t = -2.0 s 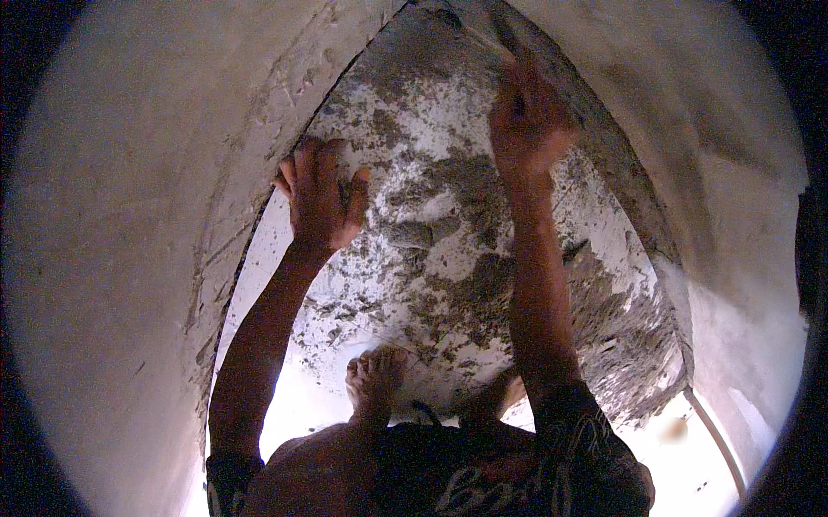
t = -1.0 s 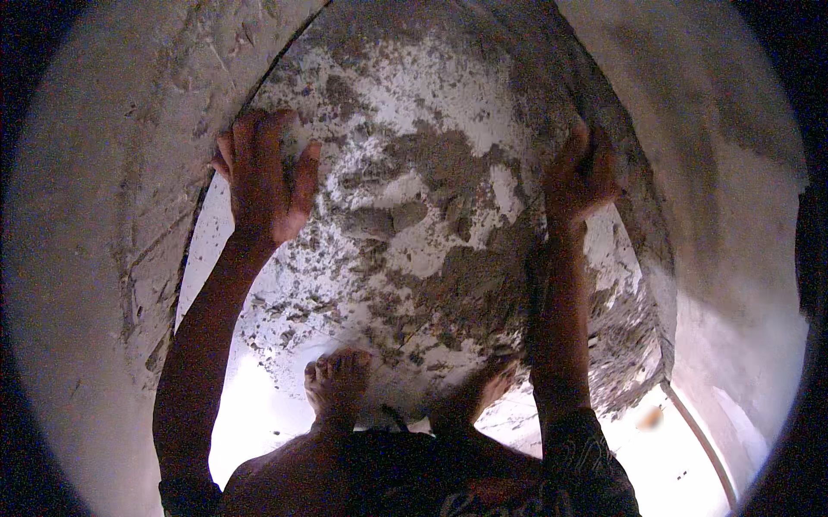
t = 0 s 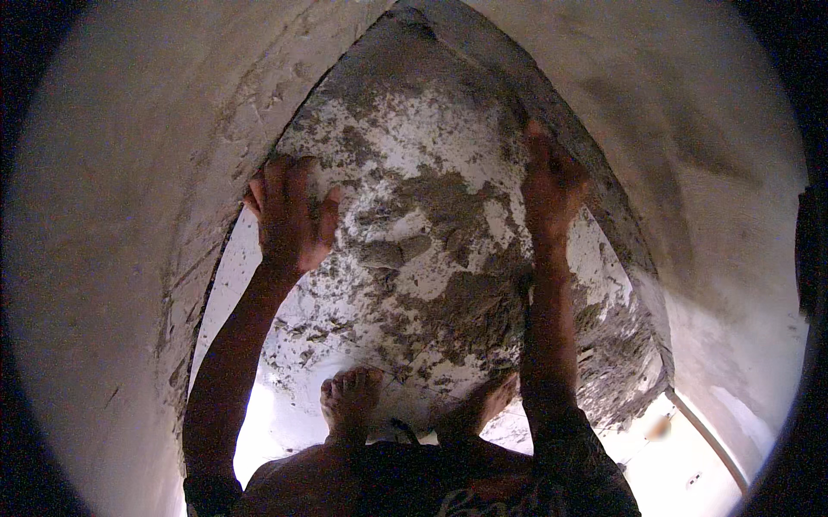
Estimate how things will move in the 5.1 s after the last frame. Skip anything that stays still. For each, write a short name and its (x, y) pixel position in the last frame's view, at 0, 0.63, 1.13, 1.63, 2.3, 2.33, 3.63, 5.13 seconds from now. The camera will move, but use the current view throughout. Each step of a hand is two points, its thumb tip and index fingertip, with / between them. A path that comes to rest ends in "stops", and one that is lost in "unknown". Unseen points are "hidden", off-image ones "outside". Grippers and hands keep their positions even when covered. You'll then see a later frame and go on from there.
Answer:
metal chisel: (546, 145) (527, 137) (528, 130) (511, 110) (459, 120) (466, 144) (562, 332) (472, 125)
left hand: (330, 190)/(305, 158) (331, 192)/(305, 160) (327, 189)/(303, 157) (331, 187)/(308, 157) (354, 184)/(331, 141) (371, 168)/(350, 121) (474, 132)/(453, 84) (479, 94)/(479, 98)
right hand: (532, 134)/(532, 150) (526, 126)/(523, 143) (527, 121)/(529, 137) (510, 107)/(513, 117) (438, 114)/(450, 123) (451, 134)/(459, 141) (564, 346)/(546, 357) (532, 325)/(544, 324)

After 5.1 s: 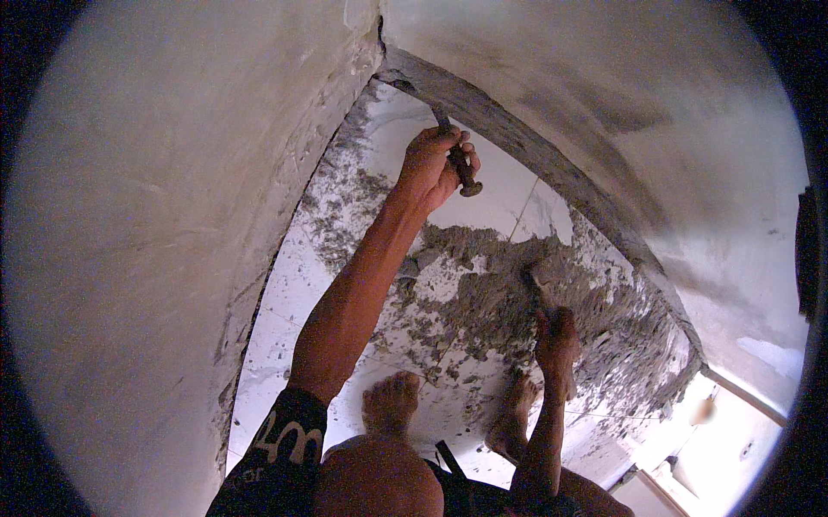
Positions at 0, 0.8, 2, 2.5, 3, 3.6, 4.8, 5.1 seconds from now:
metal chisel: (455, 153) (472, 143) (482, 136) (474, 135) (445, 144) (436, 130) stops
hatchet with wooden handle: (546, 304) (586, 272) (541, 207) (514, 194) (515, 205) (477, 209) (461, 234) (471, 203)
left hand: (456, 126)/(456, 130) (458, 109)/(464, 117) (462, 102)/(461, 113) (463, 105)/(463, 118) (433, 103)/(433, 116) (433, 95)/(430, 107) (432, 101)/(434, 111) (434, 100)/(437, 111)
right hand: (543, 316)/(554, 314) (587, 291)/(563, 275) (507, 185)/(522, 185) (490, 198)/(504, 203) (492, 212)/(510, 205) (484, 230)/(490, 198) (479, 230)/(480, 207) (490, 214)/(491, 197)

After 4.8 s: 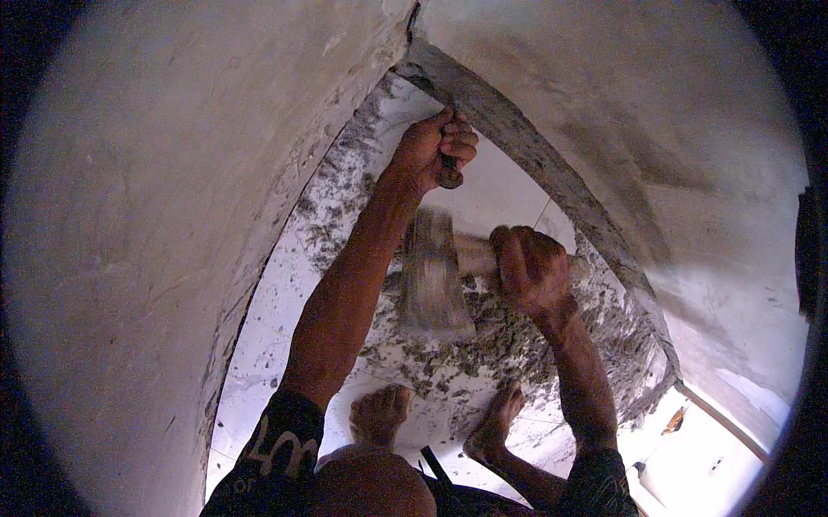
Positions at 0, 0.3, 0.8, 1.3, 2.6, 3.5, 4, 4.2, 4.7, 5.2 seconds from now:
metal chisel: (449, 147) (451, 141) (459, 152) (466, 148) (474, 135) (482, 135) (427, 135) (433, 137) (469, 160) (463, 150)
hatchet with wooden handle: (472, 258) (482, 222) (500, 289) (519, 222) (527, 210) (543, 232) (554, 295) (550, 303) (554, 288) (521, 281)
left hand: (452, 105)/(454, 117) (453, 104)/(457, 117) (457, 104)/(461, 116) (458, 98)/(465, 110) (467, 101)/(463, 112) (473, 107)/(476, 107) (443, 109)/(424, 104) (450, 127)/(437, 113) (460, 118)/(470, 129) (459, 106)/(464, 117)
right hand: (491, 256)/(497, 234) (501, 236)/(506, 220) (504, 262)/(516, 241) (521, 235)/(533, 213) (517, 232)/(536, 202) (531, 244)/(546, 232) (542, 314)/(554, 297) (534, 321)/(544, 306) (540, 308)/(547, 298) (511, 301)/(527, 277)

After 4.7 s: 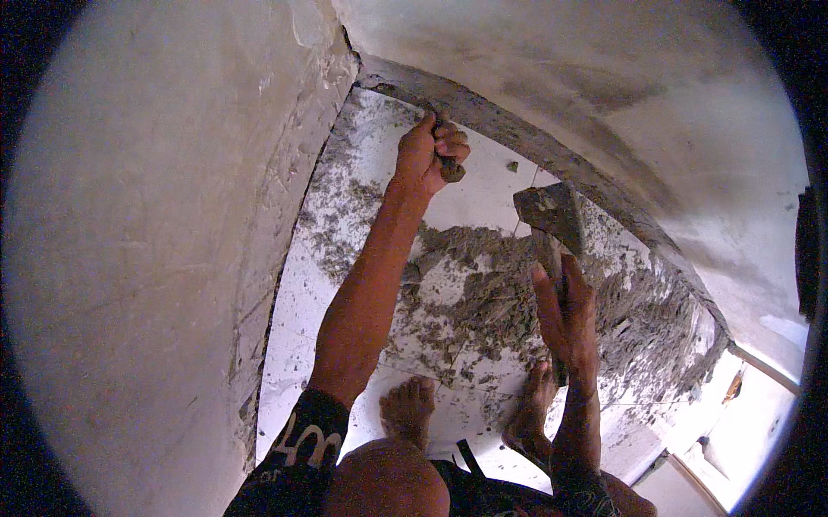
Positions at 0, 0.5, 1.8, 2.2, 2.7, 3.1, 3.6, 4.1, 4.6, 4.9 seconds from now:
metal chisel: (446, 149) (439, 141) (448, 134) (448, 130) (442, 124) (447, 125) (436, 123) (454, 168) (459, 181) (424, 153)
hatchet with wooden handle: (551, 252) (508, 248) (511, 237) (518, 246) (496, 180) (527, 206) (487, 182) (548, 254) (554, 302) (532, 325)
left hand: (430, 112)/(439, 120) (426, 103)/(430, 110) (436, 99)/(427, 112) (431, 94)/(422, 105) (436, 97)/(433, 99) (433, 103)/(435, 97) (419, 99)/(423, 92) (444, 124)/(449, 141) (466, 171)/(454, 146) (441, 132)/(434, 114)
right hand: (537, 274)/(549, 265) (505, 272)/(519, 245) (511, 238)/(516, 206) (500, 241)/(519, 211) (497, 198)/(513, 186) (510, 204)/(526, 186) (475, 198)/(495, 180) (533, 256)/(538, 255) (538, 308)/(534, 319) (516, 334)/(522, 335)

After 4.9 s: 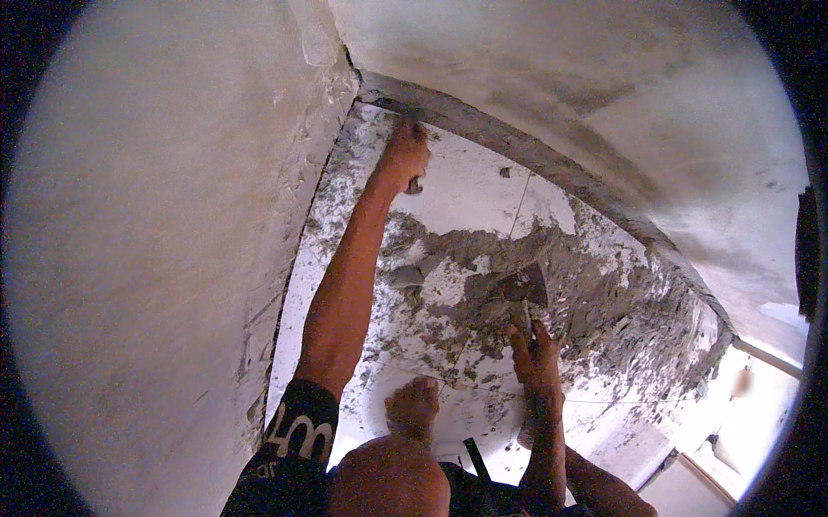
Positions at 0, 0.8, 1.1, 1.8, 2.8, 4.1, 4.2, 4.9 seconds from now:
metal chisel: (414, 162) (361, 308) (301, 316) (310, 316) (350, 314) (455, 284) (457, 285) (499, 165)
hatchet with wooden handle: (525, 319) (500, 335) stops
left hand: (429, 140)/(423, 123) (376, 304)/(364, 284) (325, 314)/(307, 288) (332, 314)/(316, 287) (364, 301)/(353, 281) (466, 291)/(449, 267) (468, 284)/(450, 262) (357, 231)/(338, 215)
right hand: (512, 331)/(519, 332) (473, 314)/(485, 297) (349, 133)/(353, 105) (353, 140)/(369, 114) (541, 218)/(553, 201) (496, 333)/(506, 317) (492, 323)/(496, 309) (486, 160)/(485, 151)

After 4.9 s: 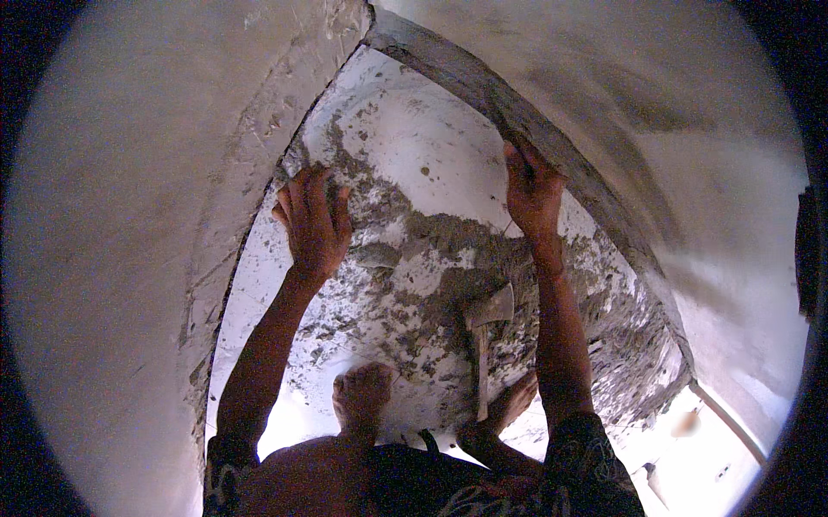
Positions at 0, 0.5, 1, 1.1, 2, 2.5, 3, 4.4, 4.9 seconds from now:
metal chisel: (523, 158) (497, 123) (514, 138) (494, 119) (474, 113) (506, 125) (508, 127) (509, 136) (482, 115)
right hand: (510, 148)/(511, 138) (499, 131)/(503, 118) (494, 125)/(499, 115) (484, 121)/(489, 110) (469, 113)/(473, 104) (483, 109)/(492, 103) (483, 113)/(489, 106) (494, 122)/(501, 113) (481, 111)/(491, 103)

